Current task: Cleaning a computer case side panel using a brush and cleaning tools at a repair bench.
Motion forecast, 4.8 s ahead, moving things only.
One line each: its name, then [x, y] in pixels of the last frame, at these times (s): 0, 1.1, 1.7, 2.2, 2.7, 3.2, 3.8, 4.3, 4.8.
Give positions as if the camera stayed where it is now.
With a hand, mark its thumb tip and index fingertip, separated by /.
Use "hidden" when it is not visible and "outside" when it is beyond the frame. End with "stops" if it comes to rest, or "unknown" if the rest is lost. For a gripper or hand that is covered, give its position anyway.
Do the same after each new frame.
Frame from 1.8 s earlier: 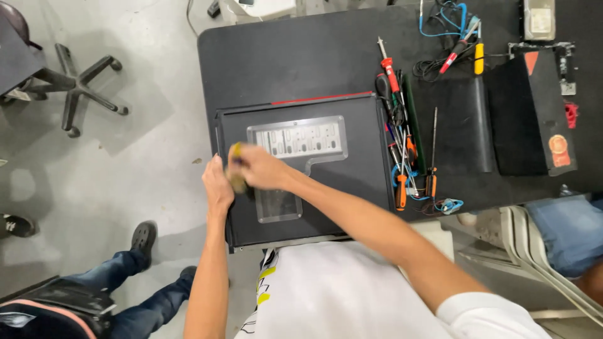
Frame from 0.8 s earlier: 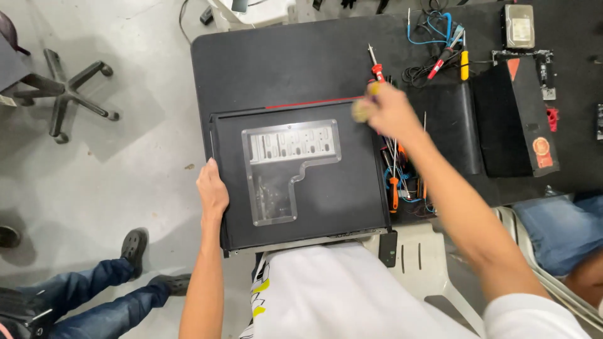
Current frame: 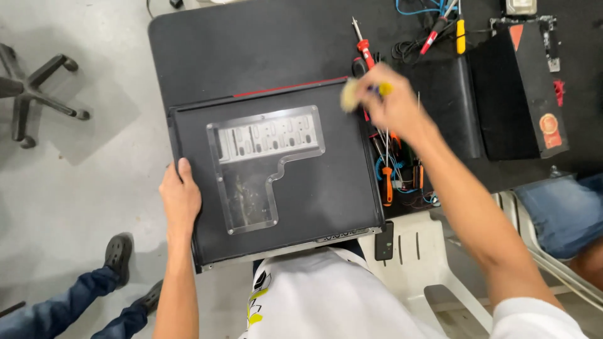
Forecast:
paintbrush with blue and yellow handle: [367, 91] [386, 75] [379, 81] [372, 87] [414, 217] [445, 251] [410, 232] [391, 222] [387, 235]
left hand: [180, 163]/[186, 173] [198, 172]/[191, 174] [215, 178]/[189, 165] [220, 184]/[191, 173] [216, 180]/[190, 172] [206, 176]/[189, 174] [206, 178]/[195, 175] [203, 178]/[195, 174] [202, 179]/[197, 179]
right hand: [378, 85]/[372, 84] [385, 75]/[374, 67] unknown

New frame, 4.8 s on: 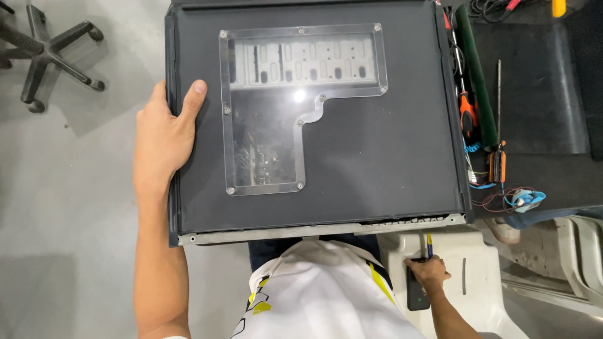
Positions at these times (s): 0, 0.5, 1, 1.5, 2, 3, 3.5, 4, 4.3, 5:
paintbrush with blue and yellow handle: [430, 252] [458, 251] [340, 263] [317, 260] [392, 218] [406, 148] [472, 131] [401, 119] [396, 108] [411, 140]
left hand: [199, 81]/[195, 97] [191, 81]/[187, 93] [134, 221]/[144, 193] [315, 276]/[316, 253] [345, 224]/[384, 199] [372, 139]/[394, 129] [299, 69]/[297, 15] [300, 60]/[280, 7] stops
right hand: [405, 259]/[427, 263] [453, 245]/[443, 261] [471, 292]/[452, 284] [320, 276]/[331, 272] [520, 333]/[508, 310] [408, 165]/[413, 136] [449, 140]/[454, 137] [401, 123]/[396, 130] [374, 123]/[375, 134] [378, 158]/[399, 162]

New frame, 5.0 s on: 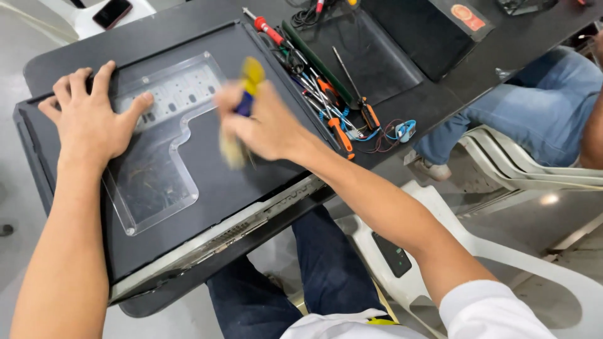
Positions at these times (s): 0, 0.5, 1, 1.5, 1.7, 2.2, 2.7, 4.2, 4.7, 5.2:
paintbrush with blue and yellow handle: [243, 108] [278, 101] [298, 76] [171, 5] [75, 37] [23, 107] [51, 272] hidden hidden [342, 101]
left hand: [147, 95]/[110, 65] [144, 94]/[107, 63] [144, 91]/[105, 61] [87, 92]/[74, 68] [21, 127]/[42, 123] [25, 127]/[58, 115] [56, 116]/[42, 116] unknown
right hand: [230, 135]/[243, 129] [274, 113]/[283, 105] [288, 102]/[295, 101] [173, 8]/[178, 14] [77, 45]/[83, 52] [22, 128]/[40, 130] [61, 284]/[74, 269] unknown

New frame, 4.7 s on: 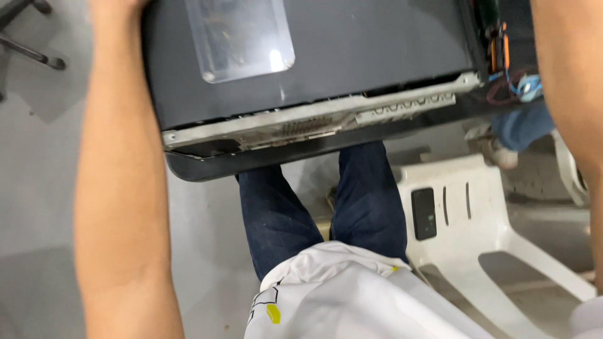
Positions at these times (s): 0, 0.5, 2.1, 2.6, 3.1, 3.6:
black computer case side panel with clear window: [311, 33] [311, 33] outside outside outside outside

